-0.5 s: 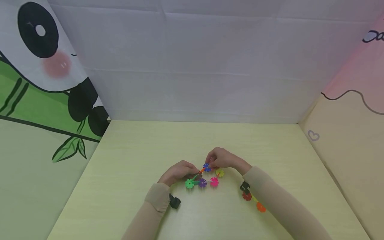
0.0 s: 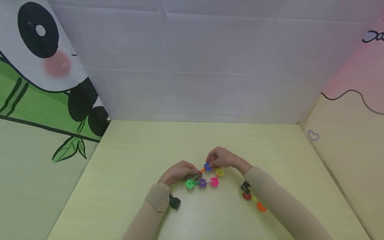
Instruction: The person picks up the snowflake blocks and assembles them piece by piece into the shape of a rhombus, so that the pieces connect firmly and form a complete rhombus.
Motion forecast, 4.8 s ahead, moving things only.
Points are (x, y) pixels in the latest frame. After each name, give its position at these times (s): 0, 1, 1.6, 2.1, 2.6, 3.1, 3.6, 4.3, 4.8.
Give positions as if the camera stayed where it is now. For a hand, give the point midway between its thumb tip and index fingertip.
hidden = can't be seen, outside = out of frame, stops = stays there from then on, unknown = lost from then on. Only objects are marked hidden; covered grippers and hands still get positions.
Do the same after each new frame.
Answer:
left hand: (193, 173) (193, 173) (194, 173) (197, 170) stops
right hand: (203, 164) (202, 164) (202, 164) (202, 164) (202, 164) (205, 160) (233, 169) (239, 183) (238, 178)

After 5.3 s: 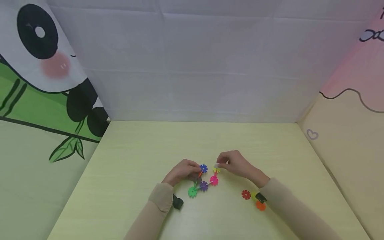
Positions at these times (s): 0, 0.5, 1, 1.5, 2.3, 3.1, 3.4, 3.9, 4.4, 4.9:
blue snowflake block: (203, 169) (202, 169) (202, 170) (202, 169) (202, 170) (200, 173) (200, 174) (197, 176) stops
white snowflake block: (217, 166) (209, 166) (208, 167) (207, 166) (206, 167) (203, 169) (202, 169) (199, 171) stops
right hand: (212, 165) (205, 166) (204, 167) (203, 167) (201, 168) (198, 168) (198, 167) (195, 168) (214, 165) (236, 194)

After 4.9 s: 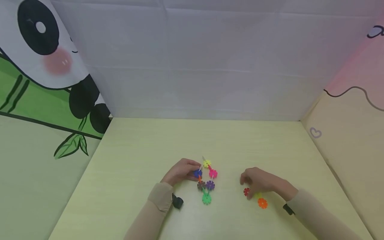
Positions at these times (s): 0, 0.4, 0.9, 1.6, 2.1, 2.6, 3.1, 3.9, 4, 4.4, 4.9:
red snowflake block: (247, 192) (247, 190) (224, 164) (203, 162) (202, 162) (201, 163) stops
right hand: (238, 191) (241, 191) (219, 163) (199, 159) (198, 159) (197, 160) (198, 159) (197, 161) stops

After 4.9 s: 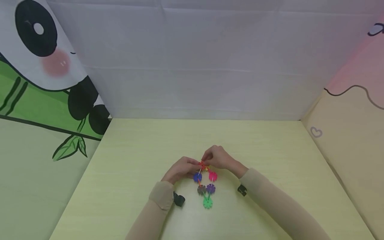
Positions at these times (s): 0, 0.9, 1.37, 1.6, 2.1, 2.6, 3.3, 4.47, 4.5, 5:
right hand: (198, 163) (208, 157) (209, 158) (210, 159) (211, 162) (213, 165) (212, 165) (252, 188) (252, 188) (251, 185)

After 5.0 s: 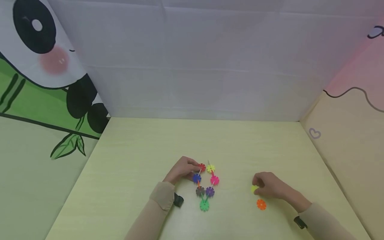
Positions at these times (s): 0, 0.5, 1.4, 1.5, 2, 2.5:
yellow snowflake block: (254, 189) (253, 186) (242, 173) (233, 165) (211, 155) (205, 158)
right hand: (249, 189) (246, 187) (237, 169) (229, 163) (205, 152) (200, 155)

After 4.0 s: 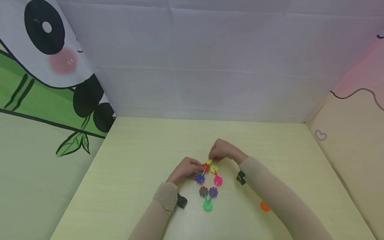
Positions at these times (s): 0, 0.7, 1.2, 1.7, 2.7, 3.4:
multicolored snowflake block assembly: (209, 187) (205, 191) stops
blue snowflake block: (200, 179) (196, 183) stops
yellow snowflake block: (209, 161) (207, 166) (207, 167) (208, 166) (206, 168) (205, 169)
right hand: (204, 158) (202, 164) (202, 165) (203, 165) (201, 166) (199, 166)

